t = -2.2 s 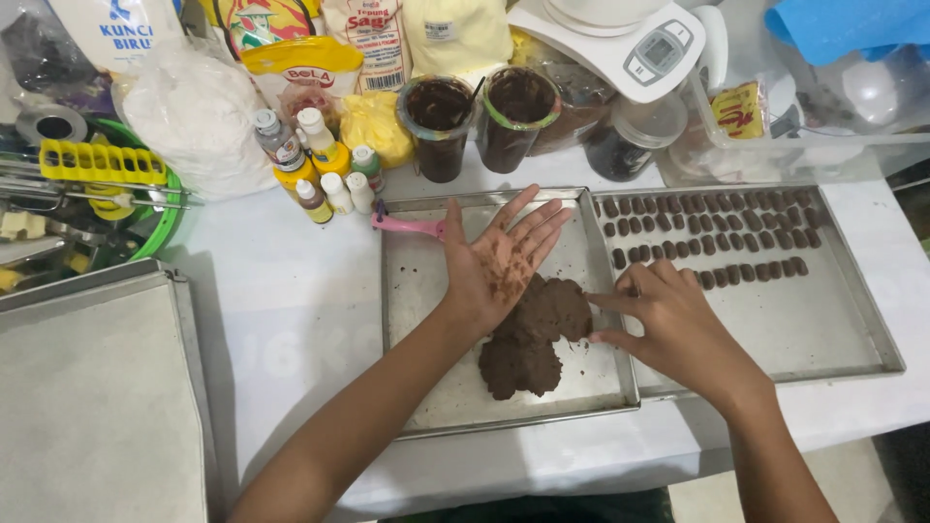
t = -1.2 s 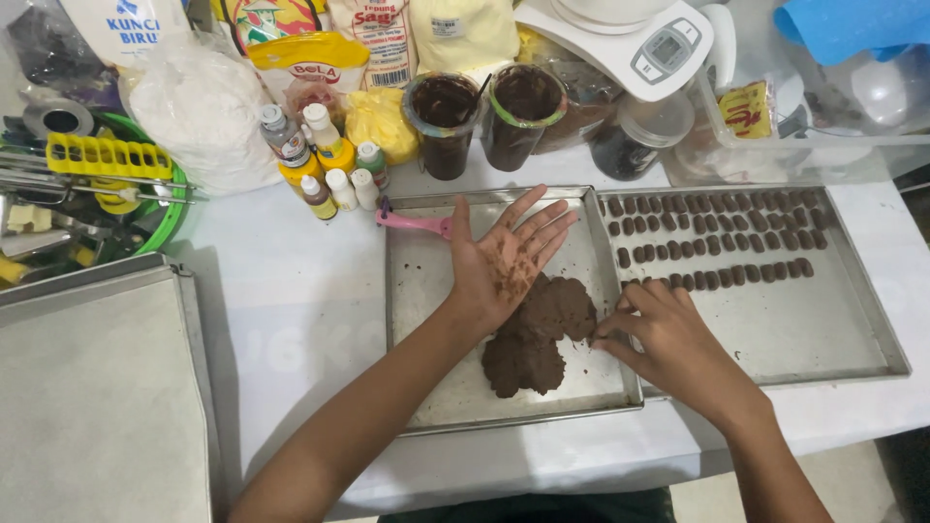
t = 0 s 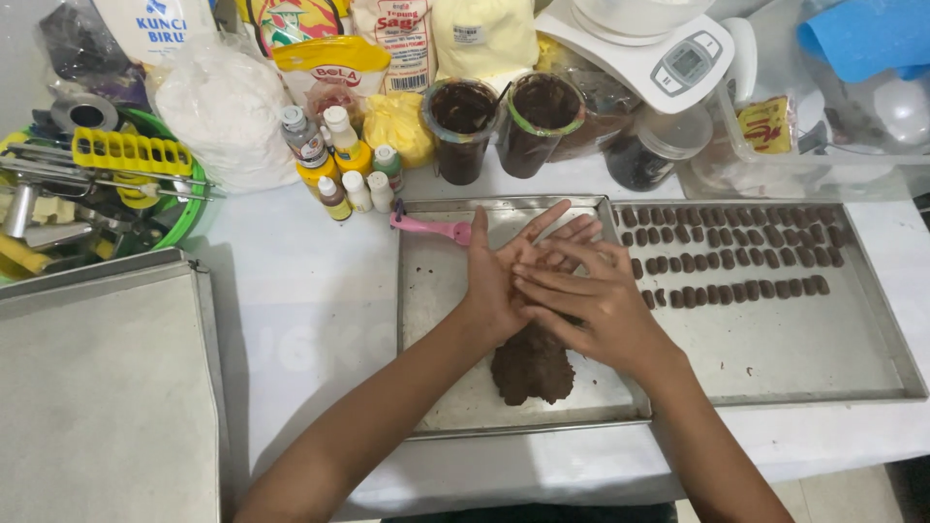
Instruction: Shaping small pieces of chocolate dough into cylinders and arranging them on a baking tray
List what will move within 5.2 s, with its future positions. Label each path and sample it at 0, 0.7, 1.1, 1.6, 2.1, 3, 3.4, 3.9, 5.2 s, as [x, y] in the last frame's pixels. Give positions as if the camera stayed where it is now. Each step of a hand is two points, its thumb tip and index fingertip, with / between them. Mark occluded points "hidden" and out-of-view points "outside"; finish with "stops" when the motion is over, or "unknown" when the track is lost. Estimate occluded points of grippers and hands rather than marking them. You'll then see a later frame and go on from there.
right hand: [526, 303]/[517, 285] [575, 325]/[542, 281] [555, 319]/[539, 251] [571, 345]/[520, 296] [548, 323]/[531, 254] [585, 326]/[540, 251] [576, 328]/[523, 259] [572, 353]/[515, 294] [538, 368]/[513, 276]

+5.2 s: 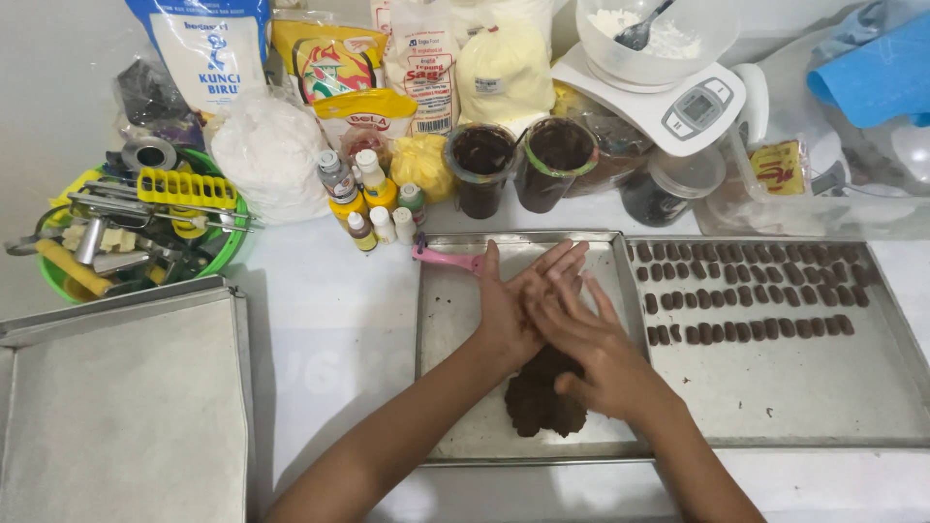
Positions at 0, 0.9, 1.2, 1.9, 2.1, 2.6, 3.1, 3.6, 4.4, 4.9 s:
small chocolate dough piece: hidden [539, 325] [540, 327] [544, 332] [544, 331] [537, 326] [610, 319] [887, 328] [854, 326] [850, 324]
left hand: [486, 243]/[568, 242] [518, 232]/[589, 282] [514, 252]/[584, 277] [520, 251]/[595, 281] [519, 245]/[589, 287] [508, 249]/[586, 254] [507, 246]/[585, 253] [513, 244]/[585, 252] [507, 240]/[583, 243] [494, 238]/[571, 235]
right hand: [544, 399]/[523, 308] [551, 335]/[540, 313] [550, 337]/[541, 316] [551, 335]/[546, 317] [551, 335]/[544, 317] [542, 336]/[543, 313] [597, 330]/[604, 307] [890, 329]/[892, 322] [860, 321]/[872, 317] [832, 312]/[837, 303]

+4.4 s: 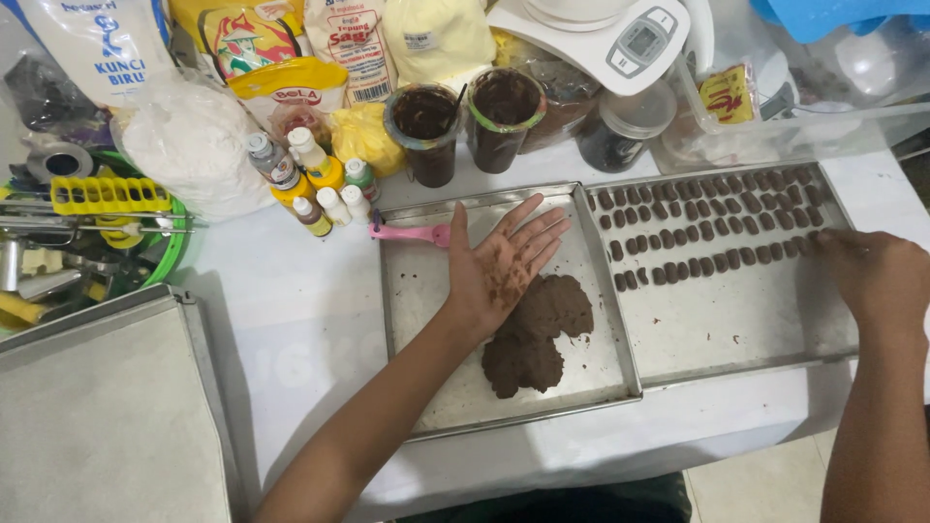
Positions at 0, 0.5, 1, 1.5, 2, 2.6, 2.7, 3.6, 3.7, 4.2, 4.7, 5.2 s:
small chocolate dough piece: hidden hidden hidden hidden [570, 299] [493, 278] hidden hidden hidden hidden hidden hidden
left hand: [460, 203]/[540, 196] [447, 202]/[526, 189] [437, 200]/[514, 186] [429, 203]/[509, 185] [429, 203]/[512, 186] [455, 214]/[528, 198] [452, 215]/[527, 199] [437, 215]/[526, 192] [437, 217]/[528, 200] [444, 216]/[526, 194] stops
right hand: [818, 238]/[829, 233] [789, 233]/[794, 224] [584, 311]/[564, 278] [558, 302]/[556, 283] [574, 312]/[574, 299] [497, 283]/[503, 272] [499, 287]/[491, 266] [534, 327]/[511, 267] [507, 347]/[491, 254] [518, 313]/[503, 252] [518, 330]/[506, 252] [507, 339]/[495, 275]

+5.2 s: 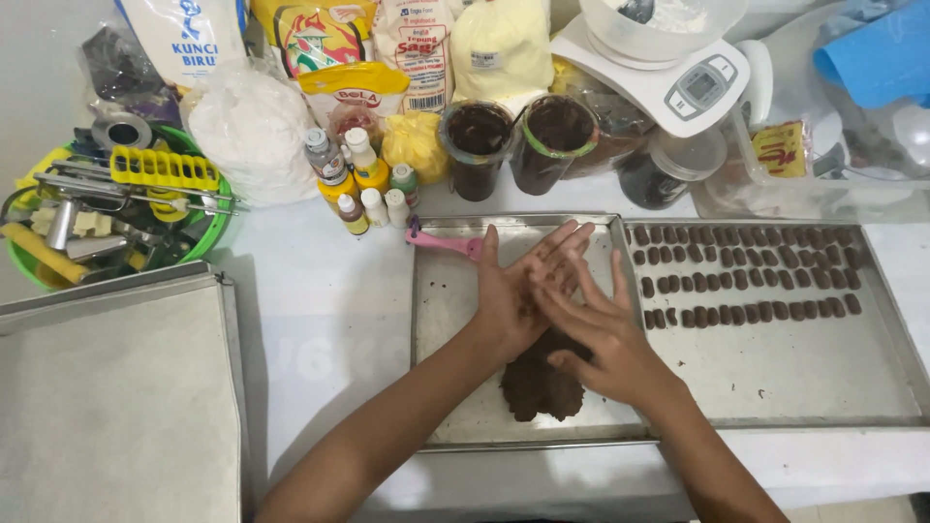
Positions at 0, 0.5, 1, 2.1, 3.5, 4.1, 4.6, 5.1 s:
small chocolate dough piece: hidden [541, 302] [544, 306] hidden [535, 297] [643, 283] [876, 298] [860, 301]
left hand: [485, 229]/[571, 223] [505, 239]/[582, 249] [508, 234]/[590, 248] [485, 234]/[577, 226] [483, 227]/[573, 217] [483, 223]/[569, 213] stops
right hand: [534, 358]/[530, 293] [549, 318]/[544, 291] [552, 316]/[550, 296] [529, 349]/[530, 304] [538, 306]/[538, 287] [639, 288]/[646, 274] [877, 297]/[882, 296] [852, 299]/[863, 299]

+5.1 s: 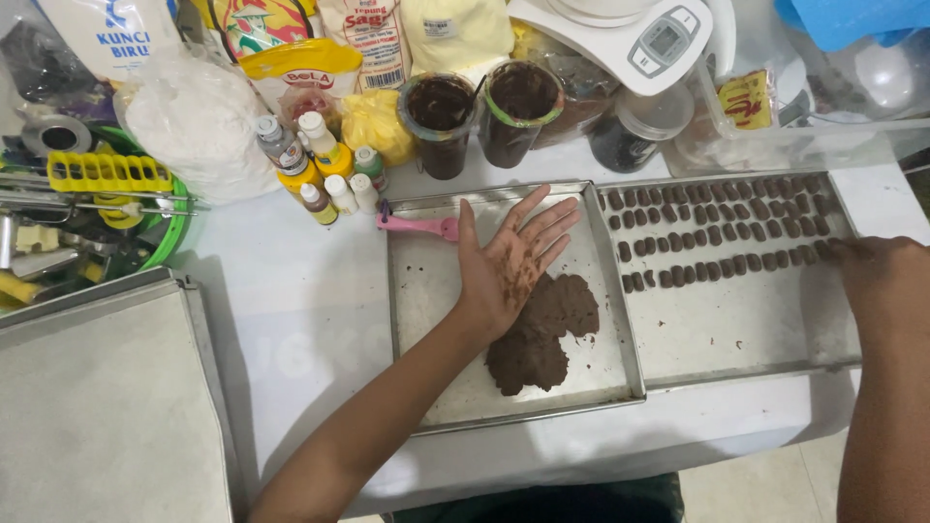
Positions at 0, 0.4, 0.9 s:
right hand: [827, 248]/[838, 246] [840, 254]/[848, 252] [803, 249]/[807, 258]

